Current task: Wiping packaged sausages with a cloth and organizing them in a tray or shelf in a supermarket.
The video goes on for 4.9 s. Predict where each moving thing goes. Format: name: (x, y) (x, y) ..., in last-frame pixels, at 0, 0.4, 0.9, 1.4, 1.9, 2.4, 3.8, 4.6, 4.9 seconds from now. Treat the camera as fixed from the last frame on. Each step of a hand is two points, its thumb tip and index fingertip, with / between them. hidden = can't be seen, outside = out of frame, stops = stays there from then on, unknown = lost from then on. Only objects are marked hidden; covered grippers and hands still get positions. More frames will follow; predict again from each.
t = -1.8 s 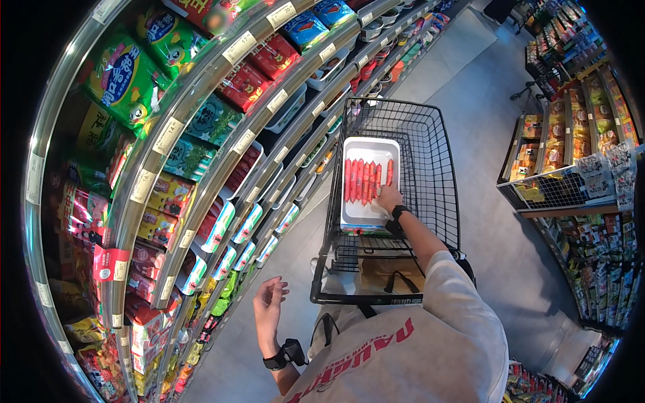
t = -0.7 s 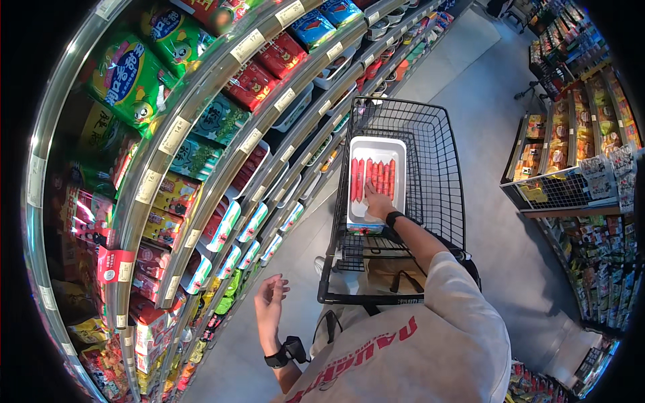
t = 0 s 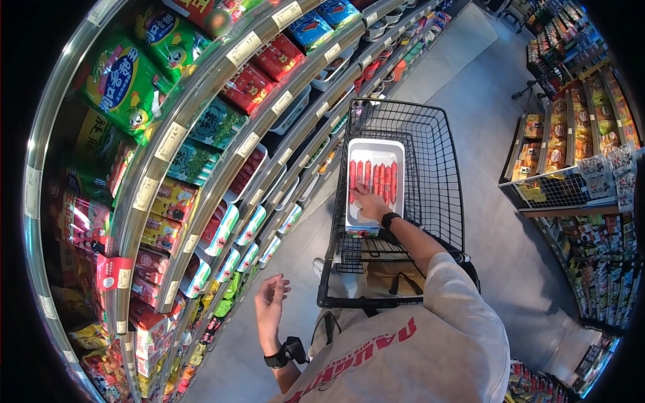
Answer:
white wiping cloth: (363, 215) (366, 214) (365, 218) (364, 215) (370, 203) (382, 205) (376, 209) (381, 211) (383, 207)
right hand: (364, 210)/(357, 191) (368, 207)/(362, 191) (366, 214)/(357, 195) (364, 211)/(356, 197) (371, 196)/(374, 181) (382, 196)/(389, 188) (377, 200)/(387, 188) (378, 201)/(383, 197) (380, 198)/(384, 193)

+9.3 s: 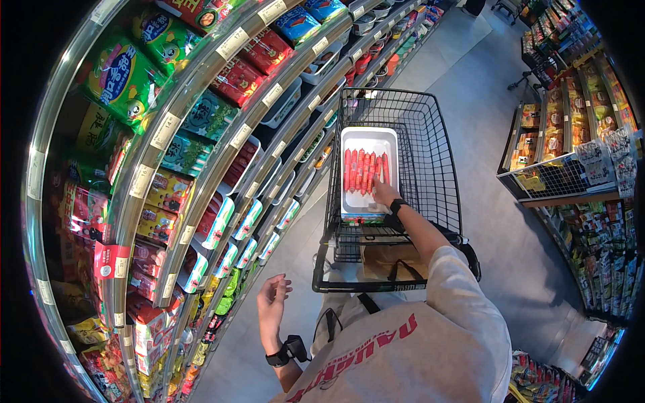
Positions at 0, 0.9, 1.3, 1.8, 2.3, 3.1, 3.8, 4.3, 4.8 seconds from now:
white tray with colorful label: (370, 173) (370, 173) (370, 173) (370, 173) (370, 173) (370, 173) (370, 173) (370, 173) (363, 193)
white wiping cloth: (377, 205) (376, 205) (355, 207) (355, 206) (362, 208) (409, 186) (393, 206) (407, 204) (431, 250)
thin red sausage: (386, 170) (385, 171) (385, 174) (385, 174) (385, 174) (385, 174) (385, 174) (387, 170) (390, 188)
thin red sausage: (347, 170) (347, 170) (346, 169) (347, 170) (351, 171) (351, 171) (351, 171) (350, 172) (327, 189)
thin red sausage: (354, 170) (354, 170) (354, 170) (354, 170) (358, 171) (353, 174) (353, 174) (355, 173) (322, 202)
thin red sausage: (379, 171) (378, 176) (378, 176) (378, 176) (378, 176) (378, 176) (378, 176) (381, 175) (377, 198)
left hand: (283, 281)/(285, 277) (284, 281)/(286, 277) (284, 282)/(285, 277) (281, 280)/(283, 277) (282, 276)/(284, 273) (322, 260)/(316, 252) (291, 264)/(291, 258) (294, 259)/(296, 254) (341, 244)/(324, 223)
right hand: (375, 194)/(371, 178) (374, 194)/(373, 177) (351, 199)/(343, 183) (354, 197)/(344, 178) (360, 201)/(356, 181) (400, 170)/(402, 166) (383, 197)/(387, 197) (399, 183)/(404, 183) (418, 210)/(420, 209)

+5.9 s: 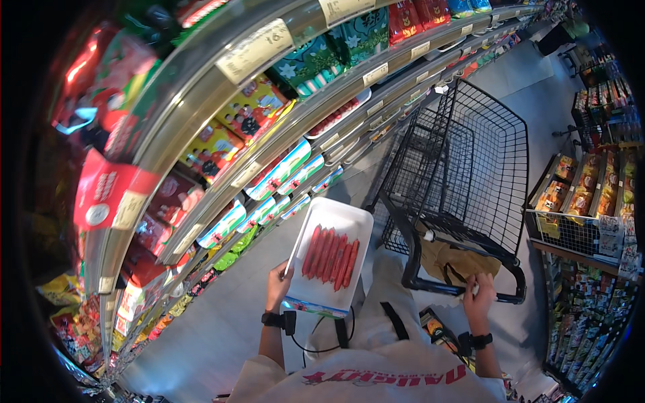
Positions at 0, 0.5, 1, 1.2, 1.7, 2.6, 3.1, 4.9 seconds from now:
white tray with colorful label: (329, 257) (322, 231) (307, 221) (303, 212) (295, 201) (288, 209) (293, 207) (293, 207)
plain white tray: hidden hidden (339, 175) (339, 175) (339, 175) (339, 175) (339, 175) (363, 223)
black wire shopping cart: (459, 186) (453, 194) (445, 208) (449, 213) (447, 215) (444, 217) (449, 219) (457, 196)
white wiping cloth: (474, 290) (480, 294) (484, 304) (478, 292) (478, 292) (476, 295) (479, 306) (498, 288)
thin red sausage: (351, 263) (344, 227) (321, 201) (317, 193) hidden hidden hidden hidden
thin red sausage: (311, 251) (311, 227) (296, 209) (296, 201) hidden hidden hidden hidden
thin red sausage: (319, 253) (317, 226) (303, 207) (302, 199) hidden hidden hidden hidden
thin red sausage: (343, 267) (338, 231) (317, 204) (314, 196) hidden hidden hidden hidden
left hand: (292, 268)/(294, 262) (301, 246)/(302, 242) (297, 238)/(295, 233) (296, 227)/(293, 224) (291, 206)/(294, 212) (282, 193)/(290, 192) (310, 185)/(319, 191) (340, 259)/(341, 257)
right hand: (475, 279)/(473, 282) (482, 287)/(479, 294) (488, 312)/(495, 296) (486, 295)/(487, 301) (485, 299)/(487, 305) (489, 301)/(487, 308) (493, 312)/(492, 319) (497, 279)/(497, 285)

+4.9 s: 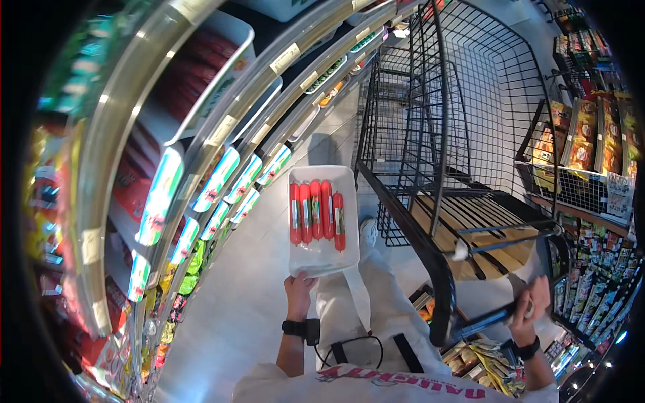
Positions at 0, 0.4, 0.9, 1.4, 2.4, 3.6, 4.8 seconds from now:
plain white tray: (322, 220) (301, 287) (500, 165) (470, 154) (523, 155) stops
black wire shopping cart: (453, 166) (550, 182) (554, 205) (554, 227) (540, 189) stops
white wiping cloth: (526, 305) (512, 295) (474, 326) (494, 333) (450, 185) (450, 184) (566, 379)
thick red sausage with green label: (339, 222) (330, 267) (485, 175) (474, 182) (468, 140) (465, 148) hidden
left hand: (304, 272)/(305, 268) (270, 348)/(272, 338) (305, 336)/(315, 304) (419, 173)/(416, 172) (271, 345)/(277, 322) (270, 367)/(268, 346) unknown
right hand: (525, 293)/(524, 299) (520, 282)/(522, 285) (481, 322)/(479, 304) (504, 322)/(505, 321) (448, 155)/(446, 154) (455, 164)/(457, 166) unknown

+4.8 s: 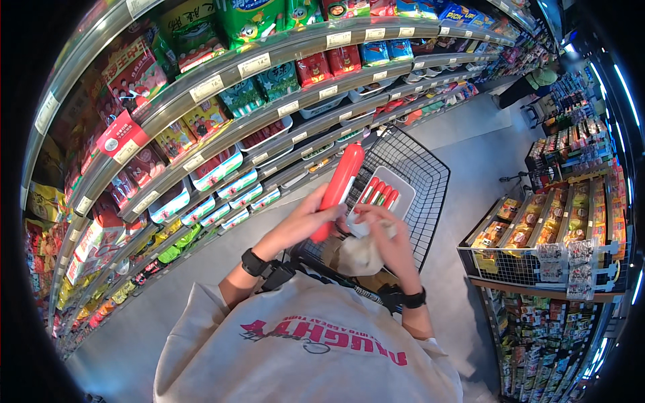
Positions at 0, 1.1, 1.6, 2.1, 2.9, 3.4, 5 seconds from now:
white wiping cloth: (361, 250) (370, 157) (375, 156) (364, 143) (355, 160) (346, 163) (317, 229)
thick red sausage with green label: (338, 191) (358, 190) (360, 195) (351, 192) (350, 197) (343, 198) (303, 210)
left hand: (344, 203)/(347, 190) (342, 235)/(342, 233) (354, 251)/(346, 226) (357, 249)/(343, 230) (356, 253)/(343, 230) (352, 254)/(337, 232) (319, 190)/(321, 184)
right hand: (374, 218)/(368, 213) (402, 145)/(382, 131) (407, 145)/(379, 133) (386, 137)/(365, 132) (388, 148)/(353, 140) (381, 146)/(347, 143) (300, 242)/(318, 213)

